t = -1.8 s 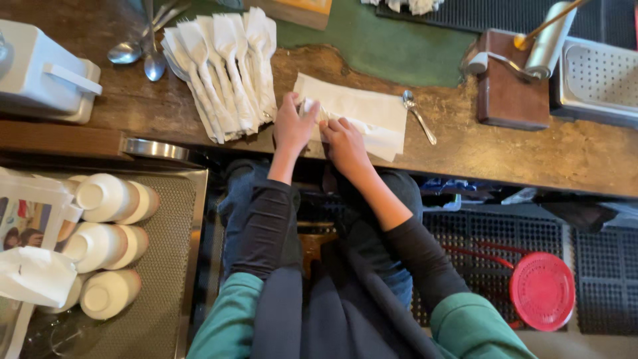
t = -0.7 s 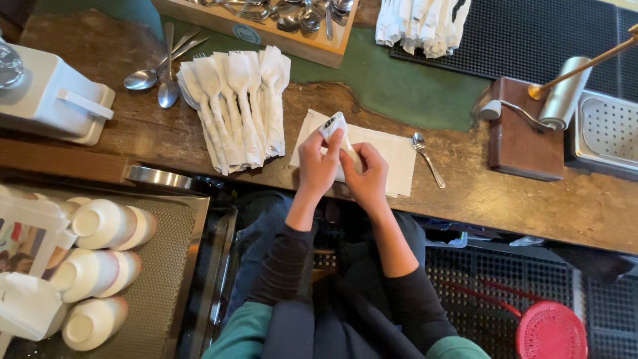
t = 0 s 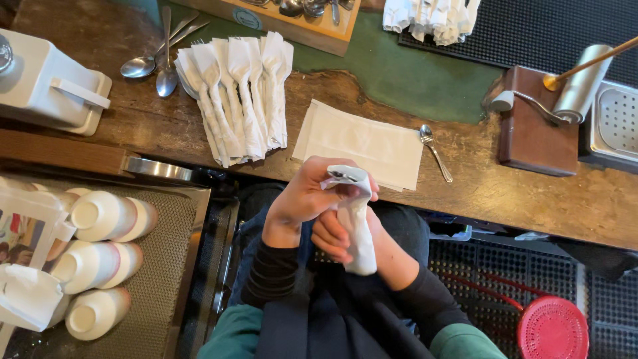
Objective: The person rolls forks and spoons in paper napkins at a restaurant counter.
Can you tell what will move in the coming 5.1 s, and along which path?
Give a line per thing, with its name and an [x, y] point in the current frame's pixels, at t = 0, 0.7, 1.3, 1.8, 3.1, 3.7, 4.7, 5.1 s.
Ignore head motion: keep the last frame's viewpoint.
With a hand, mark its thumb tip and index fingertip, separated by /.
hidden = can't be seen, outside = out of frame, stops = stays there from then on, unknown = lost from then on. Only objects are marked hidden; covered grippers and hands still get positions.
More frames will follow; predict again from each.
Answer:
fork and spoon rolled in a white napkin: [354, 217] [352, 212] [344, 200] [346, 196] [345, 169] [331, 159] [344, 161] [340, 155]
left hand: [360, 194]/[367, 189] [352, 192]/[359, 193] [345, 174]/[351, 175] [345, 169]/[349, 168] [331, 139]/[355, 127] [312, 131]/[341, 116] [329, 150]/[350, 129] [345, 143]/[341, 120]
right hand: [351, 203]/[346, 244] [365, 216]/[343, 212] [352, 193]/[335, 193] [341, 192]/[332, 187] [345, 162]/[337, 166] [340, 166]/[338, 170] [338, 166]/[345, 169] [340, 160]/[348, 162]

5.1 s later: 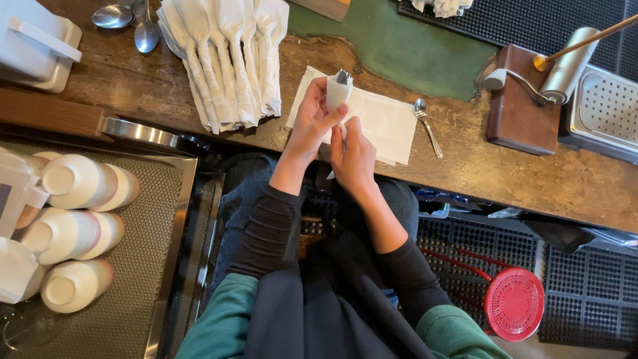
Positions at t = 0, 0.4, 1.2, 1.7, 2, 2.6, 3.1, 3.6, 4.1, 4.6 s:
fork and spoon rolled in a white napkin: [337, 122] [327, 145] [309, 133] [316, 132] [321, 138] [318, 144] [330, 151] [330, 151] [329, 140] [321, 132]
left hand: [345, 108]/[339, 84] [327, 103]/[353, 103] [310, 94]/[321, 91] [325, 97]/[332, 98] [328, 101]/[334, 102] [346, 123]/[351, 126] [360, 131]/[362, 140] [356, 128]/[356, 146] [333, 98]/[341, 109] [321, 87]/[327, 104]
right hand: [336, 127]/[345, 129] [330, 144]/[319, 142] [336, 156]/[335, 152] [322, 137]/[321, 144] [316, 147]/[314, 148] [354, 137]/[356, 102] [353, 133]/[352, 104] [362, 118]/[351, 103] [365, 125]/[363, 95] [327, 135]/[325, 142]

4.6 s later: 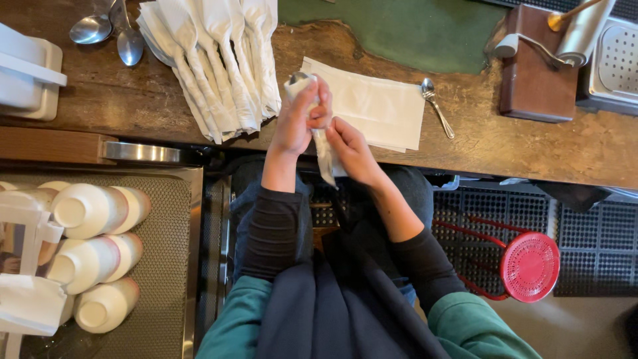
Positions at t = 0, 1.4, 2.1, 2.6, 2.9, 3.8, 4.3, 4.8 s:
fork and spoon rolled in a white napkin: [317, 128] [291, 119] [261, 133] [265, 133] [249, 132] [247, 129] [249, 127] [219, 128]
left hand: [313, 82]/[321, 99] [248, 99]/[252, 64] [219, 89]/[248, 72] [236, 90]/[259, 76] [225, 91]/[229, 76] [200, 87]/[238, 71] [219, 86]/[245, 73] [171, 105]/[182, 83]
right hand: [324, 129]/[322, 136] [297, 139]/[304, 133] [269, 152]/[267, 146] [261, 154]/[260, 147] [263, 155]/[268, 145] [259, 152]/[248, 146] [257, 152]/[272, 155] [254, 149]/[256, 145]

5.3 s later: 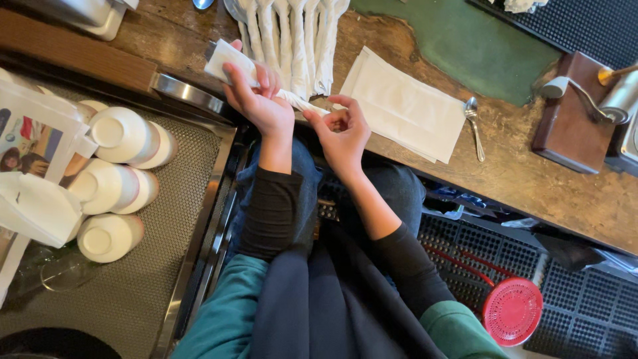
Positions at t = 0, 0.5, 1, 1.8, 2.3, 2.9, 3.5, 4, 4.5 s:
fork and spoon rolled in a white napkin: [274, 90] [271, 84] [328, 45] [344, 41] [347, 48] [364, 33] [327, 23] [323, 18] [335, 21]
left hand: [223, 67]/[238, 43] [209, 55]/[229, 34] [344, 69]/[348, 62] [343, 75]/[349, 66] [344, 84]/[352, 78] [347, 65]/[356, 59] [335, 73]/[329, 52] [336, 71]/[329, 54] [394, 50]/[405, 45]
right hand: [311, 114]/[328, 105] [310, 121]/[318, 118] [342, 110]/[346, 102] [350, 105]/[345, 99] [351, 118]/[336, 112] [348, 96]/[340, 99] [325, 70]/[326, 68] [322, 70]/[324, 59] [350, 89]/[352, 85]

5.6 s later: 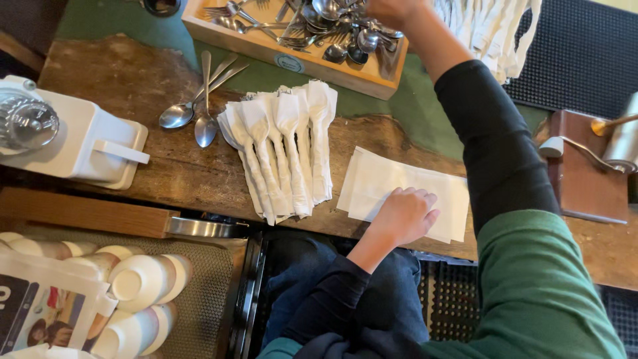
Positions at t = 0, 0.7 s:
left hand: [438, 213]/[431, 207] [430, 210]/[422, 198]

